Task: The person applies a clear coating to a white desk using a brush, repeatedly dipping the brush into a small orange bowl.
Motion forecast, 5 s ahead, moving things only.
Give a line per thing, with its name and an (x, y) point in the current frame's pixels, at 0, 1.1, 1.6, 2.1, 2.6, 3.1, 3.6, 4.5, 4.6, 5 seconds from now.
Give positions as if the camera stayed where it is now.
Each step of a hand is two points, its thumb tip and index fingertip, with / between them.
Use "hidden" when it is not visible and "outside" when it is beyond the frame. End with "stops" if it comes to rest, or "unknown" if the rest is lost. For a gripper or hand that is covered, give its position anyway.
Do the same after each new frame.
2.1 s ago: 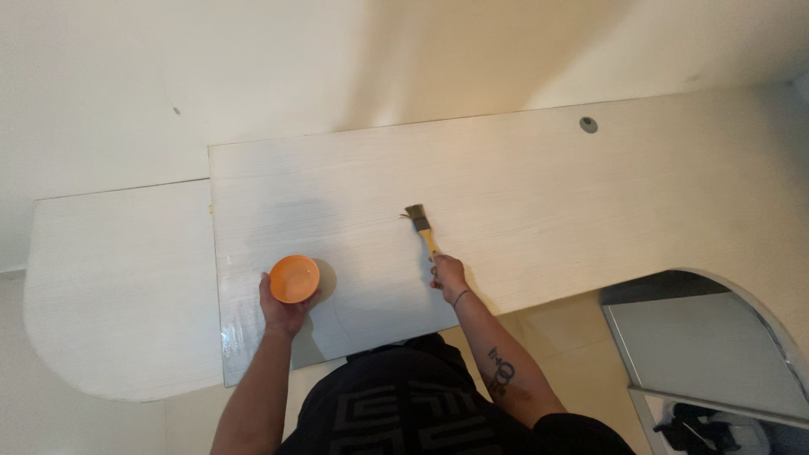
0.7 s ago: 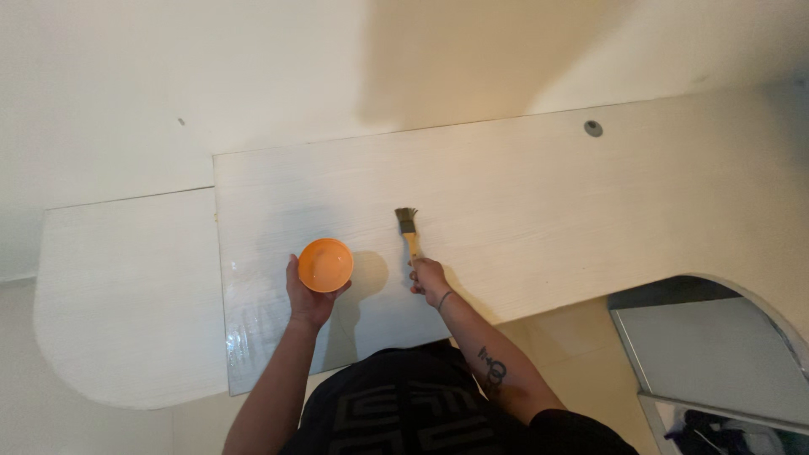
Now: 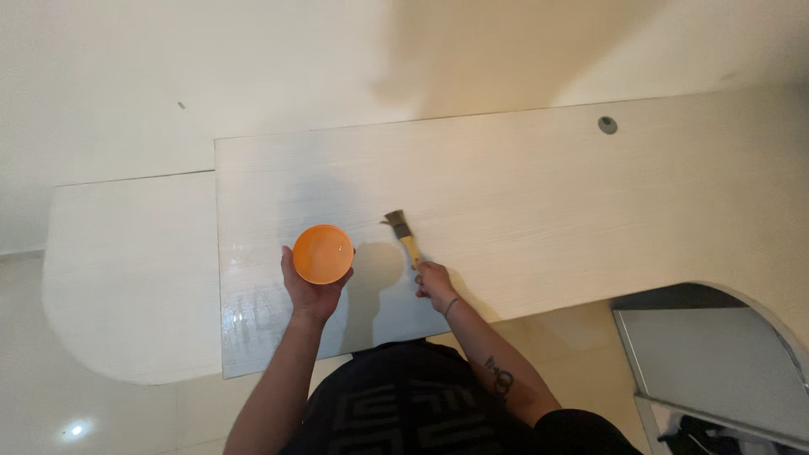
small orange bowl: (322, 254) (304, 260) (288, 257) (284, 258) (296, 253) (290, 237) (285, 230) stops
paintbrush with yellow handle: (408, 241) (423, 238) (398, 236) (398, 240) (422, 234) (390, 219) (407, 192) (384, 179) (371, 185) (379, 196)
left hand: (280, 249)/(322, 235) (263, 258)/(304, 239) (244, 253)/(290, 234) (243, 251)/(290, 235) (254, 245)/(302, 228) (245, 232)/(292, 211) (239, 228)/(285, 205) stops
right hand: (419, 264)/(412, 269) (420, 259)/(414, 265) (397, 259)/(390, 264) (400, 262)/(393, 270) (424, 252)/(414, 258) (397, 238)/(390, 246) (416, 207)/(409, 216) (378, 197)/(375, 201) (369, 204)/(365, 210) (378, 214)/(372, 220)

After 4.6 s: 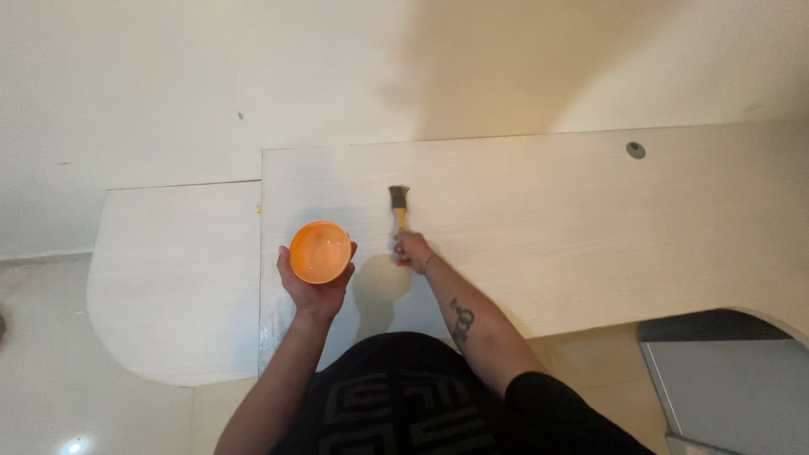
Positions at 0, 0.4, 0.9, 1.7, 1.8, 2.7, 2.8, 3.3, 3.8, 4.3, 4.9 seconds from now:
paintbrush with yellow handle: (401, 215) (407, 225) (448, 230) (404, 241) (397, 243) (474, 250) (471, 248) (406, 248) (413, 248) (476, 247) (482, 248)
right hand: (398, 233)/(394, 238) (406, 243)/(400, 248) (447, 246)/(438, 250) (411, 258)/(403, 266) (406, 261)/(400, 268) (469, 265)/(460, 269) (468, 265)/(458, 268) (412, 268)/(404, 275) (419, 268)/(412, 274) (476, 263)/(467, 267) (477, 264)/(470, 267)

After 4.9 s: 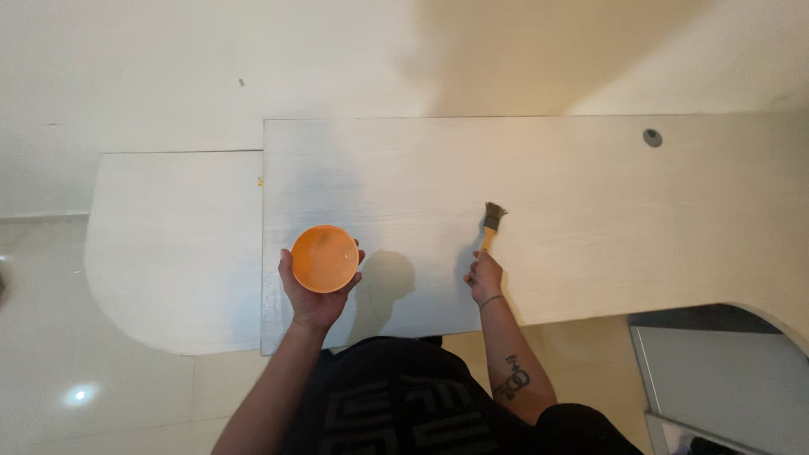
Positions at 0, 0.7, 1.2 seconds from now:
small orange bowl: (325, 259) (296, 260) (319, 258)
paintbrush with yellow handle: (488, 234) (421, 200) (391, 225)
left hand: (279, 248)/(333, 232) (249, 255)/(300, 232) (274, 252)/(325, 232)
right hand: (483, 251)/(475, 253) (421, 218)/(415, 224) (401, 245)/(395, 255)

